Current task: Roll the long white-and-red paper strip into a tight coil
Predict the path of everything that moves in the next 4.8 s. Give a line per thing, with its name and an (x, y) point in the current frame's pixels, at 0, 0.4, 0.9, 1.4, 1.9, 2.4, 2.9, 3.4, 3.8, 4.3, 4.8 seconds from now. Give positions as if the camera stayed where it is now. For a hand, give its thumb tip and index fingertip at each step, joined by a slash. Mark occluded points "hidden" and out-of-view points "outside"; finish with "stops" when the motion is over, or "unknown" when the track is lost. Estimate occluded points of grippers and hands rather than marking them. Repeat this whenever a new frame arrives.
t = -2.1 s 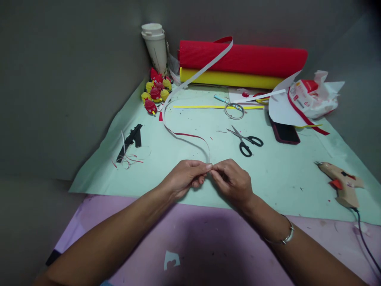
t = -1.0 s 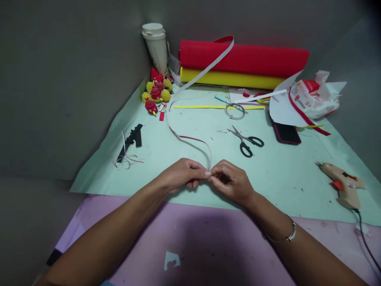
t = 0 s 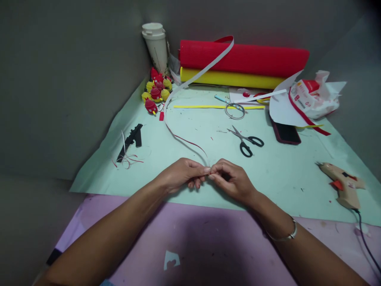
long white-and-red paper strip: (165, 111) (165, 112) (162, 113) (166, 111) (165, 112) (165, 113) (165, 112) (165, 112) (164, 112) (163, 109) (167, 103)
left hand: (213, 170)/(207, 180) (214, 169)/(207, 180) (214, 170)/(208, 179) (214, 168)/(208, 179) (214, 168)/(207, 179) (214, 171)/(207, 179) (214, 172)/(207, 180) (213, 167)/(209, 175) (213, 170)/(208, 177) (218, 159)/(211, 167) (214, 161)/(209, 169)
right hand: (211, 176)/(211, 176) (212, 176)/(212, 176) (212, 176)/(213, 177) (211, 176)/(212, 177) (212, 176)/(213, 178) (211, 176)/(212, 176) (210, 177)/(212, 177) (212, 172)/(213, 175) (212, 175)/(210, 175) (216, 165)/(215, 166) (214, 167)/(211, 167)

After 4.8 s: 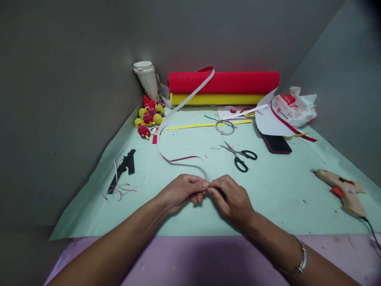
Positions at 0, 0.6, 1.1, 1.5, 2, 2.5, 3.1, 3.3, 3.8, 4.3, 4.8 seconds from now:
left hand: (211, 184)/(208, 193) (212, 185)/(207, 192) (212, 188)/(208, 194) (213, 185)/(207, 193) (210, 195)/(205, 199) (213, 187)/(208, 194) stops
right hand: (212, 189)/(209, 190) (213, 189)/(210, 190) (211, 192)/(209, 193) (213, 191)/(211, 191) (209, 196)/(207, 197) (213, 191)/(211, 192) stops

